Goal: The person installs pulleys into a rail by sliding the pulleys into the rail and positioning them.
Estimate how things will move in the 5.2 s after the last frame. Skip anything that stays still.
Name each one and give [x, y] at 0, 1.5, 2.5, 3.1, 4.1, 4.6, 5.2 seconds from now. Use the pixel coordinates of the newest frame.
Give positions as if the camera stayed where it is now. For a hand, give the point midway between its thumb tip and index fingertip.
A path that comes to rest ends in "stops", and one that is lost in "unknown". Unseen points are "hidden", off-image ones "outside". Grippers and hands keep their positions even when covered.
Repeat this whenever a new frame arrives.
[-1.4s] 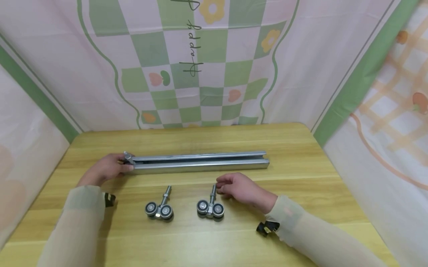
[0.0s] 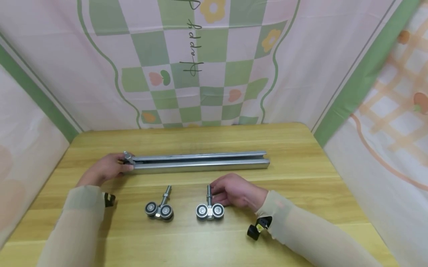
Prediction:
metal four-wheel pulley with bolt: [210, 208] [210, 210] [216, 204] [220, 199] stops
right hand: [219, 189] [217, 192] [224, 184] [228, 182] [229, 192] stops

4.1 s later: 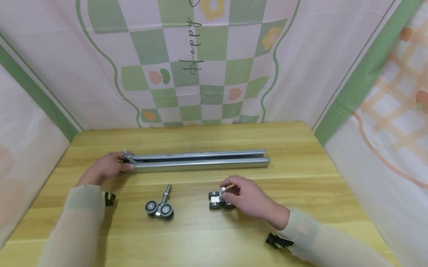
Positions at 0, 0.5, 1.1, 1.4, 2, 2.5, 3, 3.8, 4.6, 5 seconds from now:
metal four-wheel pulley with bolt: [220, 199] [220, 199] [221, 199] [223, 199] [236, 198] [244, 199] [256, 197] [261, 194] [277, 173] [287, 165]
right hand: [229, 191] [229, 191] [231, 191] [234, 191] [246, 191] [255, 191] [267, 189] [274, 185] [295, 162] [308, 155]

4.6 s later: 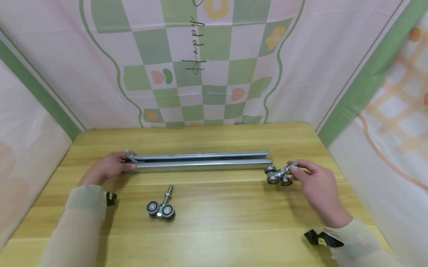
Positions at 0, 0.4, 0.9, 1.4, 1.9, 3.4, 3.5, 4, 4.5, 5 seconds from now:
metal four-wheel pulley with bolt: [280, 174] [290, 166] [294, 163] [295, 158] [294, 158] [279, 158] [278, 158] [277, 158] [273, 158] [272, 158]
right hand: [298, 164] [311, 157] [316, 153] [313, 148] [308, 148] [291, 149] [290, 150] [289, 149] [285, 148] [286, 146]

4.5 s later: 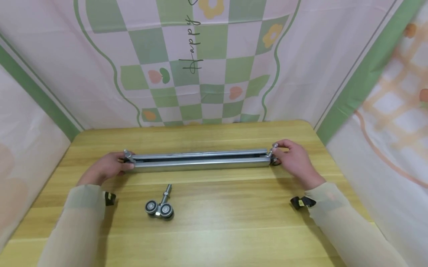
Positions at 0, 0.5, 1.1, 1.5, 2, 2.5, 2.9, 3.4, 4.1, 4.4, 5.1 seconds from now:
metal four-wheel pulley with bolt: [272, 156] [271, 156] [266, 156] [262, 155] [246, 155] [234, 156] [223, 156] [211, 156] [198, 157] stops
right hand: [283, 146] [284, 145] [279, 145] [274, 146] [256, 147] [241, 148] [231, 149] [219, 149] [205, 150] [203, 150] [202, 150]

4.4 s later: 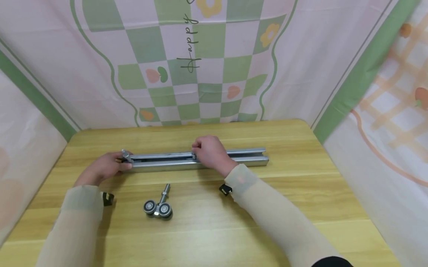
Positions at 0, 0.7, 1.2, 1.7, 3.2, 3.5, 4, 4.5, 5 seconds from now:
right hand: [201, 149] [200, 149] [195, 142] [179, 148] [178, 176] [177, 176] [176, 177] [172, 183] [166, 190]

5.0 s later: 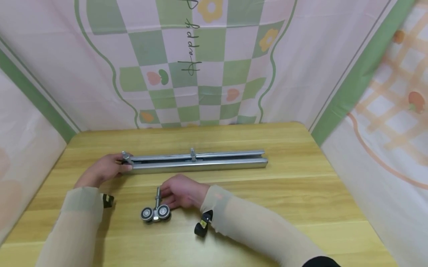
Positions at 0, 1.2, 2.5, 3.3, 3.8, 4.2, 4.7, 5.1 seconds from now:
metal four-wheel pulley with bolt: [156, 209] [163, 213] [197, 201] [221, 189] [223, 192] [223, 191] [225, 192] [237, 189]
right hand: [166, 191] [171, 190] [205, 179] [228, 174] [232, 182] [232, 184] [235, 182] [246, 178]

